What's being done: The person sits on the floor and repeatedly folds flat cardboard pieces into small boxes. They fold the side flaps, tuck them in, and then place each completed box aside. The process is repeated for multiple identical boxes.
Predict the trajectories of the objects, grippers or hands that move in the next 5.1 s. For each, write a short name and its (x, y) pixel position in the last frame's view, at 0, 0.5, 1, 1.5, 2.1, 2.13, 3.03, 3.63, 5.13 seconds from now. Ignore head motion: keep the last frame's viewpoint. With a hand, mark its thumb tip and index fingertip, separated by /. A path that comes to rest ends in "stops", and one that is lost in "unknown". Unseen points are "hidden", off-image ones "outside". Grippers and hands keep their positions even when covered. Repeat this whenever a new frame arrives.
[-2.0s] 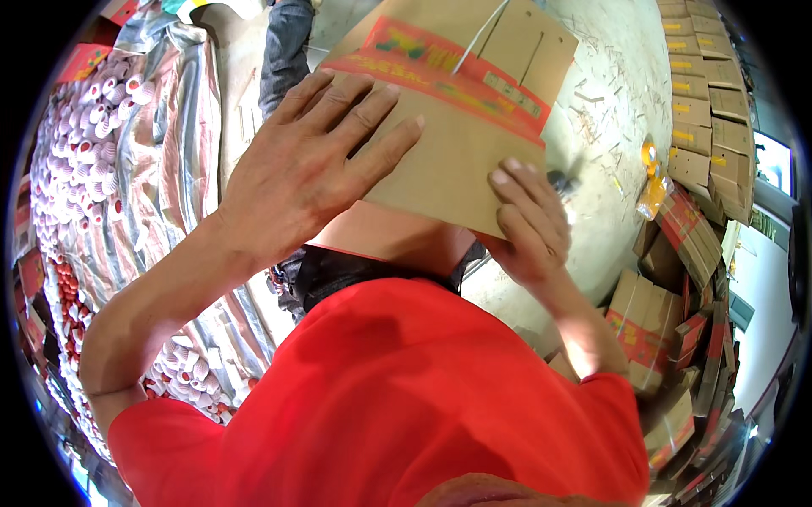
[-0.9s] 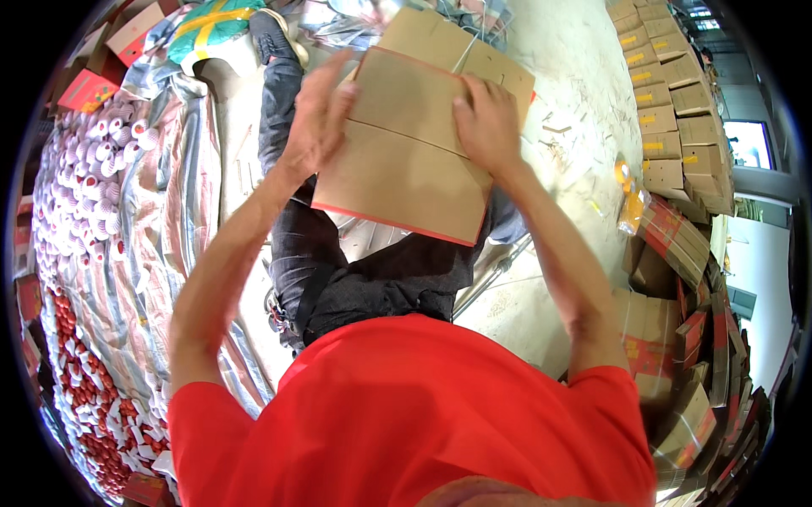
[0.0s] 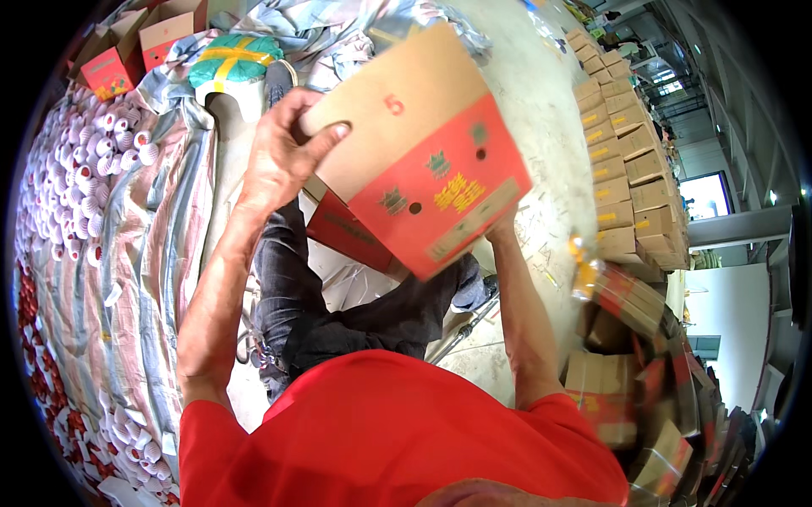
red and brown cardboard box: (419, 155) (399, 178) (397, 192) (392, 192) (403, 188) (401, 188) (469, 209) hidden hidden
red and brown cardboard box: (349, 228) (349, 228) (349, 228) (349, 228) (349, 228) (349, 228) (349, 228) (349, 228) (478, 134)
left hand: (345, 128)/(333, 113) (375, 263)/(379, 258) (398, 276)/(399, 274) (394, 280)/(394, 277) (391, 269)/(390, 267) (392, 267)/(390, 264) (400, 119)/(405, 122) (196, 126)/(199, 127) (336, 154)/(328, 157)
right hand: (500, 180)/(491, 166) (487, 159)/(485, 153) (389, 156)/(390, 157) (376, 169)/(371, 155) (382, 174)/(374, 162) (387, 172)/(379, 159) (387, 285)/(386, 272) (392, 231)/(391, 223) (524, 217)/(510, 217)

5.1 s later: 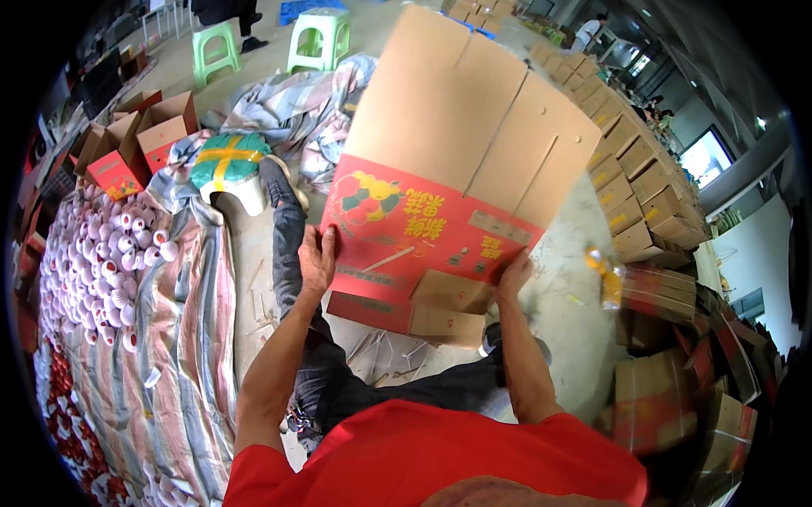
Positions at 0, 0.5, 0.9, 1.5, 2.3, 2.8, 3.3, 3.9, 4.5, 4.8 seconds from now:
red and brown cardboard box: (450, 184) (454, 236) (481, 285) (478, 292) (444, 241) (440, 229) (438, 249) (447, 273) (429, 226) (425, 231)
left hand: (329, 231)/(323, 234) (317, 240)/(341, 214) (335, 326)/(472, 285) (408, 293)/(428, 272) (499, 249)/(478, 233) (521, 290)/(508, 274) (499, 324)/(506, 308) (406, 295)/(415, 259) (424, 264)/(437, 247) (425, 266)/(439, 231)
right hand: (525, 249)/(513, 252) (622, 225)/(598, 201) (627, 209)/(607, 198) (635, 227)/(632, 219) (445, 217)/(436, 198) (439, 269)/(433, 255) (444, 274)/(437, 260) (458, 273)/(451, 252) (513, 233)/(517, 214) (455, 232)/(455, 210)

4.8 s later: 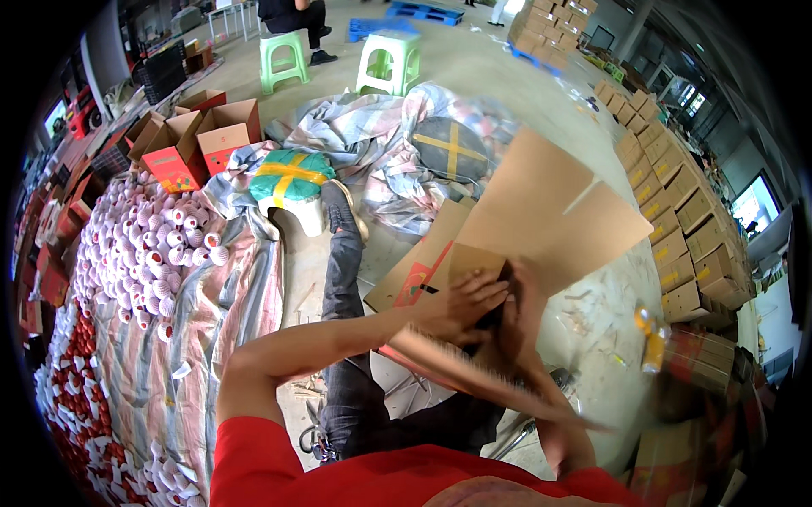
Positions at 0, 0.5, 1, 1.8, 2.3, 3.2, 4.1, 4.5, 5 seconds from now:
red and brown cardboard box: (488, 298) (487, 301) (491, 307) (472, 320) (452, 360) (445, 391) (467, 314) (463, 317) (457, 317)
left hand: (480, 326)/(500, 292) (434, 295)/(465, 292) (429, 323)/(436, 324) (377, 296)/(389, 281) (409, 307)/(446, 287) (381, 416)/(398, 393) (414, 324)/(413, 318) (412, 312)/(405, 295) (414, 306)/(396, 277)
right hand: (516, 295)/(519, 272) (493, 300)/(496, 284) (514, 311)/(522, 294) (524, 330)/(522, 320) (508, 373)/(502, 362) (480, 450)/(480, 446) (494, 365)/(494, 342) (499, 357)/(510, 331) (489, 342)/(499, 327)

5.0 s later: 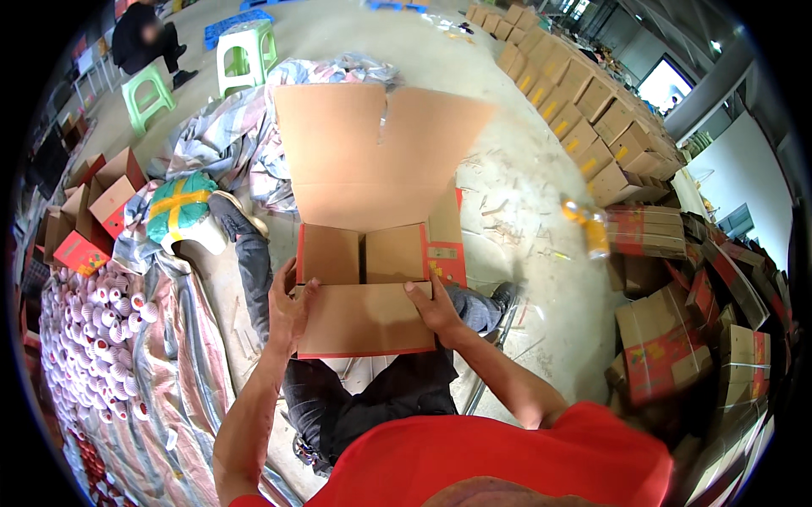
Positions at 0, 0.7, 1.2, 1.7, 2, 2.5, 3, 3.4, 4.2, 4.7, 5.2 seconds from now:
red and brown cardboard box: (365, 273) (364, 285) (377, 297) (366, 273) (367, 270) (362, 278) (351, 294) (338, 296) (345, 320) (354, 321) (356, 306)
left hand: (318, 279)/(294, 259) (261, 202)/(304, 207) (325, 328)/(329, 298) (325, 240)/(323, 220) (335, 218)/(329, 195) (319, 238)/(314, 216) (302, 275)/(295, 256) (276, 264)/(251, 224) (319, 292)/(320, 262) (357, 352)/(349, 287) (376, 319)/(363, 260)
right hand: (408, 284)/(414, 266) (408, 287)/(419, 269) (410, 304)/(412, 281) (408, 296)/(408, 280) (404, 284)/(410, 264) (403, 295)/(415, 268) (406, 239)/(435, 179) (374, 256)/(379, 220) (383, 293)/(386, 263) (396, 338)/(387, 315) (378, 256)/(370, 234)

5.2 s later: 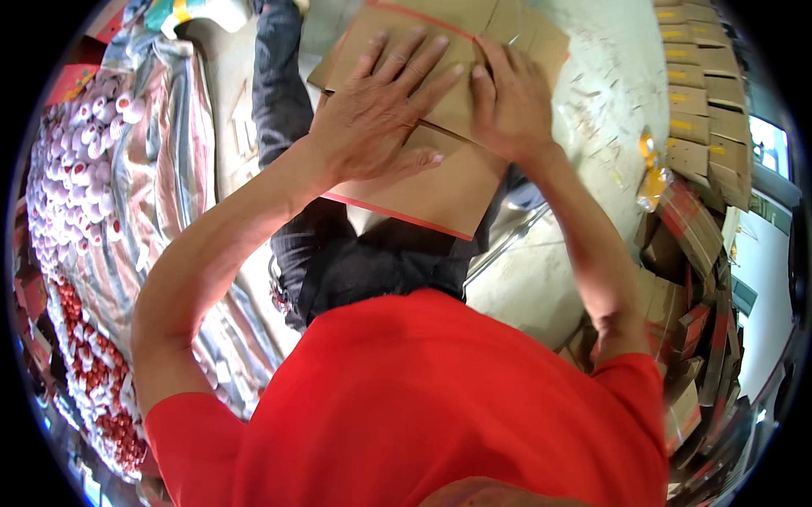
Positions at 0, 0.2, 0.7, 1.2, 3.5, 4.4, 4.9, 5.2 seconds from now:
red and brown cardboard box: (412, 127) (424, 111) (434, 103) (445, 93) (390, 134) (418, 99) (366, 11) (556, 150)
left hand: (432, 154)/(451, 72) (445, 135)/(464, 57) (450, 104)/(463, 39) (351, 85)/(354, 89) (371, 133)/(369, 136) (460, 191)/(428, 165) (403, 27)/(401, 8) outside
right hand: (472, 75)/(473, 43) (488, 62)/(487, 31) (477, 40)/(489, 15) (510, 57)/(517, 42) (506, 111)/(488, 99) (520, 94)/(506, 94) (516, 131)/(513, 123) (457, 150)/(460, 143)

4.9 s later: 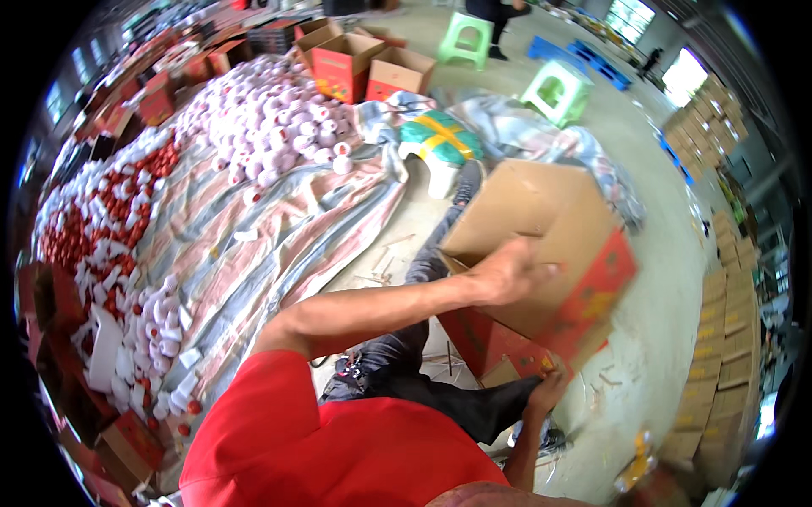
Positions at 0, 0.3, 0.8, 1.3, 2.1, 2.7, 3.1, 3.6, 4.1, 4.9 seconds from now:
red and brown cardboard box: (539, 260) (578, 357) hidden hidden hidden hidden hidden hidden hidden hidden
red and brown cardboard box: (495, 349) (495, 349) (495, 349) (519, 315) (517, 331) (550, 317) (569, 303) (578, 286) (537, 313) (610, 371)
left hand: (549, 275)/(550, 267) (592, 282)/(595, 281) (307, 38)/(313, 38) (464, 276)/(467, 269) (462, 306)/(461, 295) (473, 288)/(465, 280) (463, 289)/(454, 286) (466, 281)/(459, 275) (489, 274)/(479, 266) (491, 346)/(501, 330)
right hand: (551, 372)/(552, 368) (506, 372)/(510, 369) (506, 343)/(508, 344) (535, 376)/(548, 382) (556, 383)/(552, 398) (577, 394)/(561, 397) (593, 399)/(579, 392) (606, 394)/(594, 383) (581, 378)/(570, 382) (621, 408)/(613, 391)

